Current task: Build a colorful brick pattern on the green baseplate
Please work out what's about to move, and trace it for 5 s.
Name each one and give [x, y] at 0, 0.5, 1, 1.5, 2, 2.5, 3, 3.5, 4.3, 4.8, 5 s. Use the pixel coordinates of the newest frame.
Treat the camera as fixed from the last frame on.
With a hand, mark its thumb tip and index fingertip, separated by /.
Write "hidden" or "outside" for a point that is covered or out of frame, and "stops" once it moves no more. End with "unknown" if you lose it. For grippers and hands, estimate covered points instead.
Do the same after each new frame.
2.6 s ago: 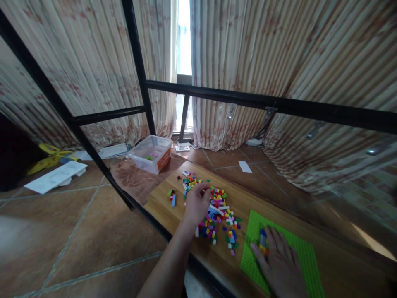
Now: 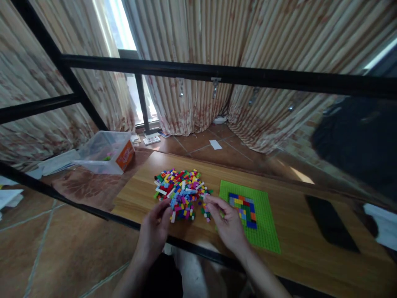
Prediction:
long light blue brick: [173, 201] [255, 197] [213, 176] [209, 180] [236, 193] [251, 192] [241, 192] [240, 192] [237, 193] stops
left hand: [173, 208]/[174, 201] [243, 201]/[245, 199] [204, 177]/[201, 175] [204, 182]/[203, 179] [226, 188]/[226, 196] [229, 194]/[232, 189] [232, 193]/[234, 185] [230, 193]/[234, 186] [230, 193]/[232, 184] [231, 190]/[232, 185] [232, 190]/[233, 189]
right hand: [209, 205]/[204, 198] [242, 196]/[238, 191] [221, 201]/[218, 199] [211, 195]/[206, 190] [238, 196]/[232, 194] [254, 193]/[250, 195] [244, 193]/[240, 195] [243, 193]/[240, 195] [241, 193]/[238, 195] stops

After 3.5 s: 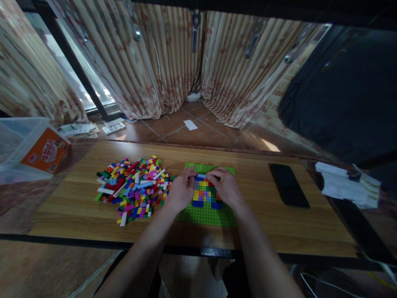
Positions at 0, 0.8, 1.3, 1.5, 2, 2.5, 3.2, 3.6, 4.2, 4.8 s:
left hand: [192, 178]/[197, 169] [192, 178]/[195, 167] [194, 175]/[195, 169] [195, 174]/[197, 172] [192, 175]/[196, 172] [185, 172]/[188, 166] [133, 162]/[136, 159] [134, 164]/[135, 162] [136, 165]/[137, 162] [147, 166]/[147, 164]
right hand: [207, 175]/[204, 178] [205, 176]/[202, 179] [204, 176]/[201, 179] [204, 176]/[201, 180] [218, 169]/[214, 166] [216, 176]/[212, 175] [169, 214]/[168, 203] [166, 204]/[163, 196] [167, 197]/[159, 196] [177, 187]/[173, 185]

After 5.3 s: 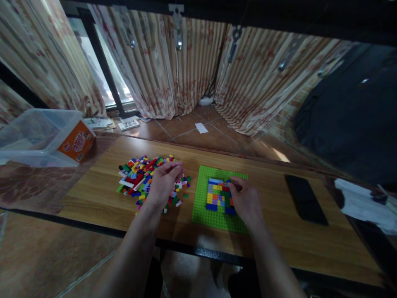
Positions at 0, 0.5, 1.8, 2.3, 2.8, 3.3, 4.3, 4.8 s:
small black brick: hidden hidden hidden hidden hidden [185, 175] [196, 181] [238, 177]
left hand: [184, 167]/[183, 165] [185, 167]/[185, 165] [175, 161]/[173, 161] [164, 162]/[164, 160] [166, 164]/[166, 162] [186, 179]/[187, 174] [197, 187]/[200, 184] [188, 186]/[193, 185]
right hand: [232, 183]/[229, 180] [228, 182]/[222, 182] [234, 174]/[231, 171] [194, 190]/[189, 188] [167, 189]/[166, 184] [187, 178]/[187, 175] [198, 180]/[197, 180] [237, 177]/[237, 175]

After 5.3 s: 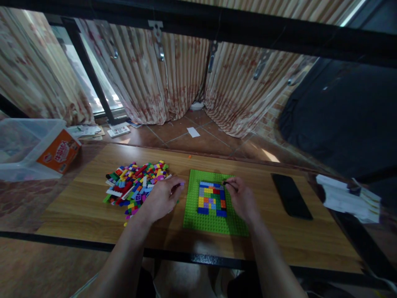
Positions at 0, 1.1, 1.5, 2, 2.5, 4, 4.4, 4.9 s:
small pink brick: [182, 185] [184, 185] [185, 186] [163, 169] hidden hidden hidden hidden
left hand: [184, 187]/[187, 188] [186, 187]/[189, 189] [185, 187]/[190, 188] [166, 173]/[167, 170] [140, 173]/[145, 176] [181, 188]/[183, 189] [209, 185]/[214, 176] [212, 184]/[217, 178]
right hand: [227, 184]/[226, 183] [224, 186]/[221, 185] [223, 187]/[222, 185] [202, 159]/[199, 157] [185, 171]/[182, 175] [231, 188]/[229, 188] [225, 186]/[221, 188] [231, 181]/[227, 181]

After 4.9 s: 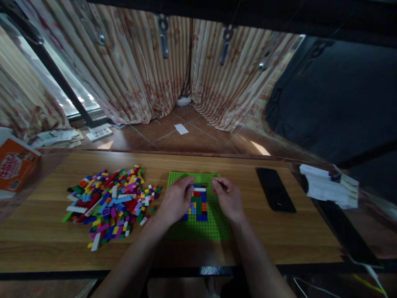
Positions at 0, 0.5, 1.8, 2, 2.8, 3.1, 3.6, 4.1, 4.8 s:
small purple brick: hidden hidden hidden hidden hidden hidden hidden [106, 213] [113, 205]
left hand: [191, 188]/[197, 181] [192, 185]/[196, 179] [144, 167]/[146, 165] [121, 168]/[125, 165] [42, 183]/[55, 179] [42, 182]/[57, 179] [41, 184]/[55, 181] [41, 186]/[54, 182] [37, 186]/[53, 181]
right hand: [212, 182]/[209, 182] [205, 185]/[201, 186] [172, 211]/[180, 185] [176, 211]/[181, 186] [137, 190]/[133, 186] [143, 174]/[139, 170] [143, 181]/[145, 184] [106, 214]/[102, 210] [111, 210]/[112, 206]

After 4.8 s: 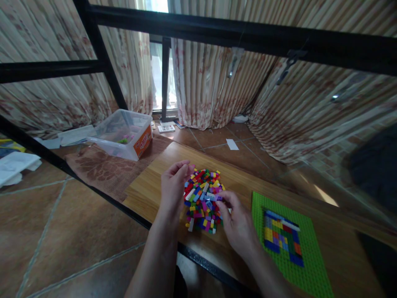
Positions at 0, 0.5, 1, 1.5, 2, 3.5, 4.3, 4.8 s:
small purple brick: [219, 199] [312, 219] [308, 228] [285, 217] [280, 217] hidden hidden hidden
left hand: [191, 165]/[190, 163] [235, 182]/[234, 179] [275, 215]/[278, 213] [278, 218]/[280, 211] [277, 220]/[280, 212] [213, 196]/[215, 197] [210, 206]/[209, 206] [246, 208]/[238, 206]
right hand: [218, 202]/[216, 198] [320, 216]/[316, 217] [308, 229]/[301, 219] [288, 220]/[283, 204] [286, 215]/[280, 207] [285, 212]/[279, 211] [283, 213]/[277, 211] [295, 214]/[287, 209]

